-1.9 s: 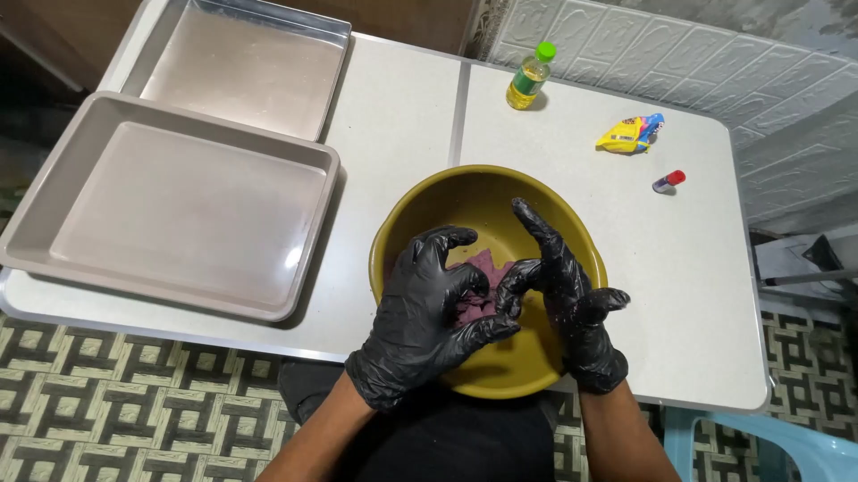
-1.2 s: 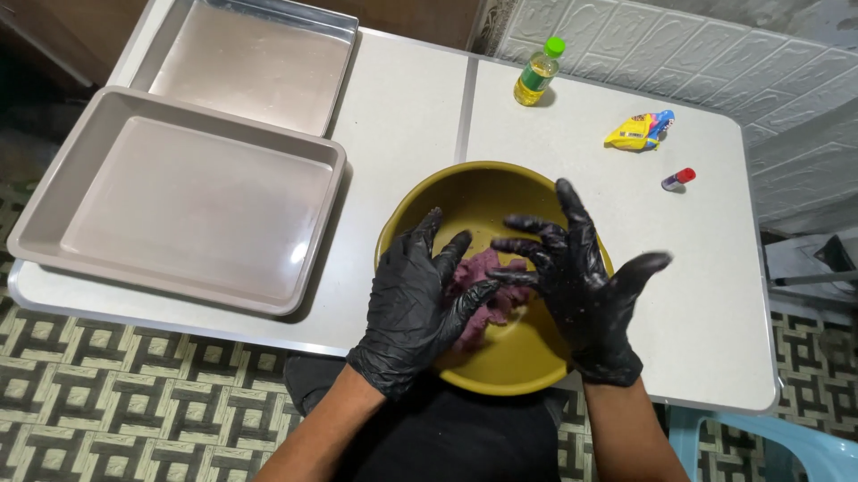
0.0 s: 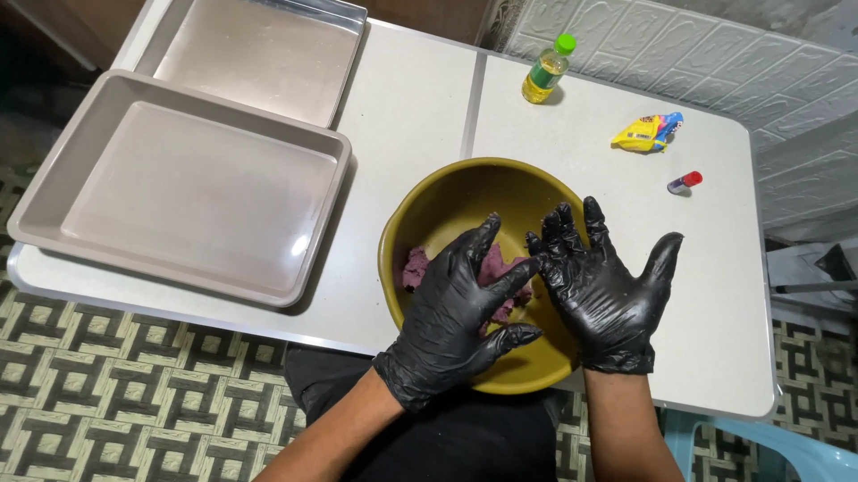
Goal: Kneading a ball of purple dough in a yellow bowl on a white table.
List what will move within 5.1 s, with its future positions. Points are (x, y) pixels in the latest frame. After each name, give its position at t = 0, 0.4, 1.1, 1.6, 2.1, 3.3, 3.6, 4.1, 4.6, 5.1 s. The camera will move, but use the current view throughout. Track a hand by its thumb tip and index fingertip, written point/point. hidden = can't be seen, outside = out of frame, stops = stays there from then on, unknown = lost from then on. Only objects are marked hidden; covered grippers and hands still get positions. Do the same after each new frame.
left hand: (537, 329)/(533, 261) (527, 314)/(513, 253) (536, 332)/(538, 256) (550, 346)/(539, 244) (560, 349)/(544, 256) (518, 295)/(516, 250) (528, 300)/(531, 261) (452, 260)/(515, 251) (418, 256)/(511, 259) (424, 259)/(513, 266)
right hand: (673, 235)/(589, 202) (661, 239)/(585, 215) (647, 230)/(573, 214) (643, 243)/(568, 218) (641, 242)/(572, 213) (646, 239)/(565, 214) (635, 233)/(560, 214) (506, 284)/(518, 259) (536, 258)/(544, 242) (532, 257)/(531, 269)

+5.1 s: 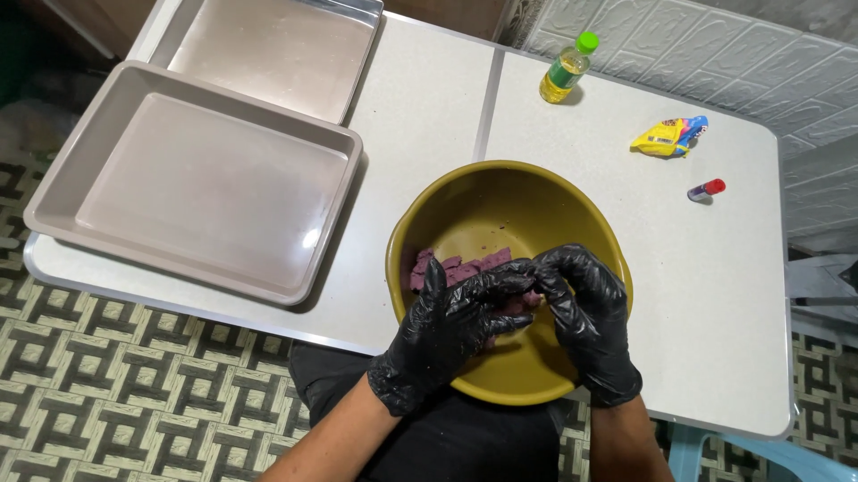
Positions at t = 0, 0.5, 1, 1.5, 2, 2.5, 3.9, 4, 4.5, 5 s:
left hand: (429, 261)/(521, 271) (445, 280)/(524, 274) (433, 226)/(433, 155) (424, 112)/outside (398, 83)/outside (305, 198)/(429, 170) (379, 307)/(373, 284) (379, 300)/(372, 279) (343, 270)/(346, 252) (405, 280)/(471, 271)
right hand: (541, 263)/(539, 275) (540, 254)/(541, 243) (560, 246)/(565, 229) (535, 254)/(545, 230) (489, 317)/(487, 287) (493, 349)/(484, 298) (480, 337)/(473, 282) (484, 335)/(477, 279) (489, 316)/(484, 278) (486, 302)/(501, 270)

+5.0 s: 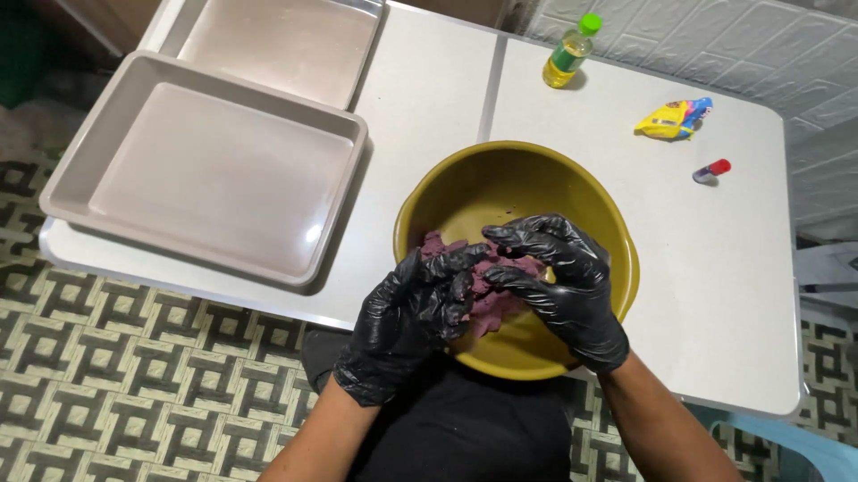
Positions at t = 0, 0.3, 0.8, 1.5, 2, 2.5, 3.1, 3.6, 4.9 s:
yellow plastic bowl: (516, 260) (516, 260) (516, 260) (516, 260) (516, 260) (516, 260) (516, 260) (516, 260) (502, 240)
purple dough: (488, 278) (488, 278) (488, 278) (488, 278) (488, 278) (488, 278) (488, 278) (468, 278) (466, 271)
left hand: (411, 249)/(476, 240) (432, 252)/(504, 246) (417, 246)/(494, 234) (399, 246)/(481, 215) (398, 246)/(480, 215) (403, 251)/(485, 227) (403, 250)/(473, 225) (406, 213)/(378, 174) (403, 196)/(403, 210)
right hand: (490, 268)/(505, 235) (511, 230)/(510, 227) (507, 237)/(520, 221) (509, 279)/(530, 233) (512, 268)/(539, 224) (508, 264)/(544, 224) (505, 260)/(516, 246) (476, 325)/(464, 245) (447, 301)/(425, 256)

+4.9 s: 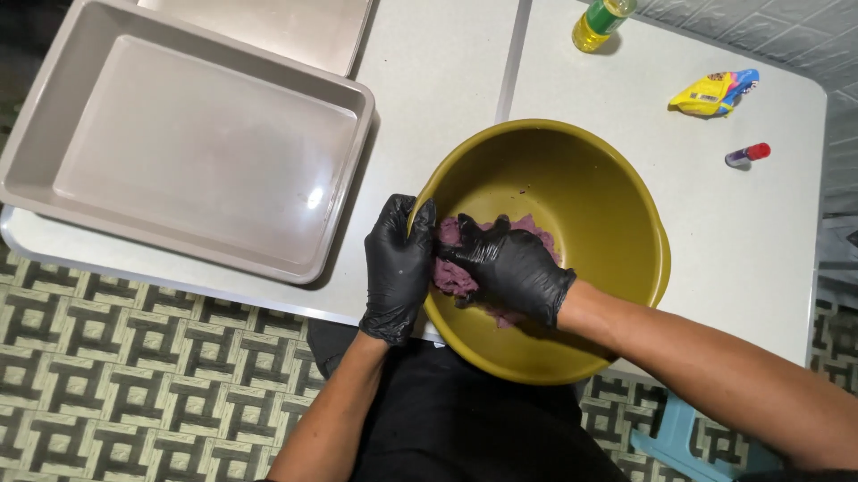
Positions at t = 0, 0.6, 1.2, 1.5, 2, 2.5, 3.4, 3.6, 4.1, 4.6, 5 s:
yellow plastic bowl: (539, 252) (543, 262) (541, 252) (542, 254) (536, 250) (535, 249) (531, 262) (538, 264) (525, 265) (525, 263) (523, 258)
purple dough: (483, 262) (507, 261) (499, 265) (498, 262) (504, 248) (490, 258) (487, 286) (478, 270) (500, 263) (480, 276) (494, 269)
left hand: (429, 198)/(428, 212) (436, 204)/(431, 216) (437, 204)/(432, 216) (435, 200)/(434, 216) (430, 200)/(426, 212) (430, 198)/(425, 209) (423, 194)/(419, 213) (431, 194)/(428, 213) (411, 198)/(408, 218) (417, 188)/(413, 212) (414, 197)/(410, 216)
right hand: (467, 304)/(445, 255) (480, 242)/(484, 206) (477, 304)/(463, 254) (436, 283)/(449, 250) (496, 233)/(499, 187) (481, 267)/(475, 192) (484, 309)/(456, 263) (459, 283)/(446, 234) (493, 260)/(485, 205) (437, 309)/(415, 291) (510, 311)/(484, 249)

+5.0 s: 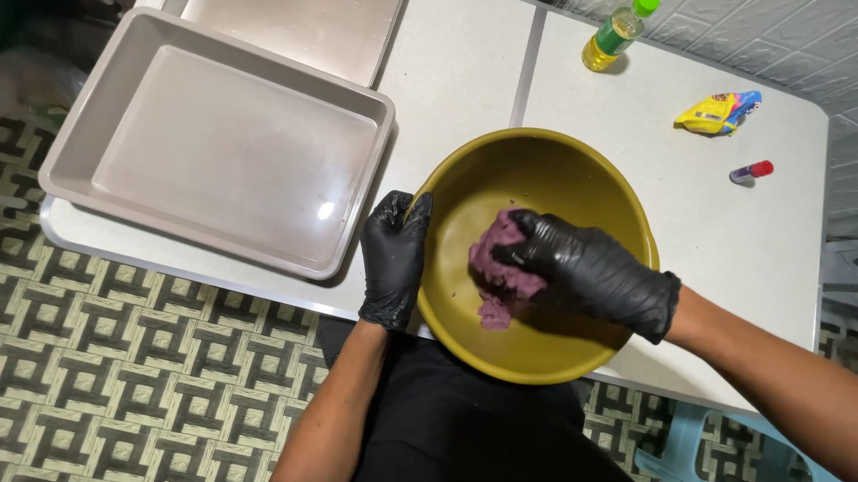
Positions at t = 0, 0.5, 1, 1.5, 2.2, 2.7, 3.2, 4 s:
yellow plastic bowl: (532, 256) (543, 257) (545, 267) (546, 266) (548, 287) (545, 273) (560, 268) (538, 263)
purple dough: (505, 264) (510, 254) (513, 261) (531, 279) (506, 270) (524, 252) (537, 262) (514, 268)
left hand: (429, 195)/(426, 214) (443, 197)/(436, 210) (438, 201)/(434, 217) (443, 202)/(438, 219) (455, 212)/(449, 224) (446, 207)/(440, 220) (480, 223)/(469, 232) (452, 211)/(442, 207)
right hand: (521, 303)/(496, 245) (526, 317)/(495, 263) (530, 294)/(502, 268) (515, 334)/(501, 264) (481, 327)/(455, 296) (522, 293)/(497, 235) (550, 302)/(532, 200) (497, 270)/(525, 223)

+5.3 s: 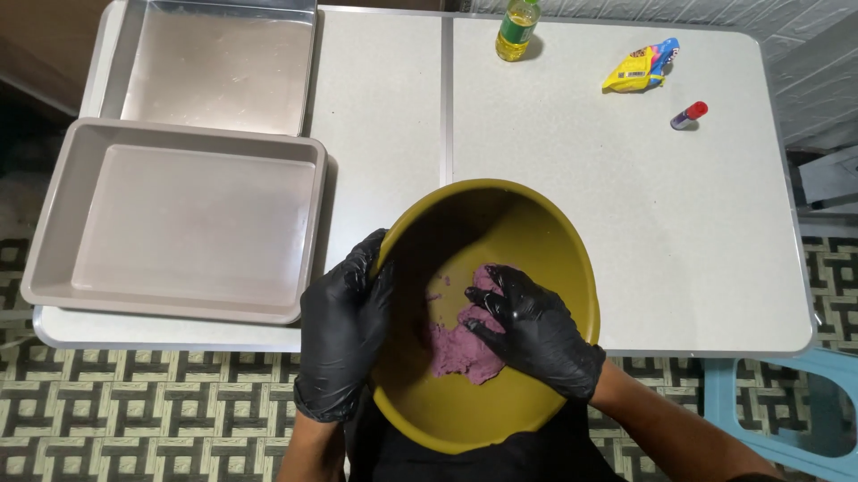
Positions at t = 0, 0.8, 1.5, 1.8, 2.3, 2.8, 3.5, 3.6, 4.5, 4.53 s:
yellow plastic bowl: (484, 313) (489, 328) (484, 329) (485, 324) (467, 321) (480, 310) (465, 306) (472, 309) stops
purple dough: (469, 331) (471, 335) (473, 324) (468, 333) (456, 328) (455, 352) (462, 315) (465, 326) (453, 332) (453, 333)
left hand: (387, 265)/(386, 237) (405, 281)/(406, 246) (413, 291)/(413, 260) (413, 286)/(415, 256) (387, 301)/(383, 259) (412, 280)/(404, 249) (374, 296)/(371, 256) (388, 302)/(386, 261) (386, 301)/(378, 259) (385, 301)/(378, 260)
right hand: (466, 324)/(473, 285) (447, 309)/(459, 269) (448, 329)/(473, 273) (458, 310)/(463, 297) (444, 367)/(421, 344) (438, 338)/(446, 305) (465, 298)/(473, 248) (453, 290)/(472, 283) (428, 334)/(448, 292) (434, 340)/(448, 293)

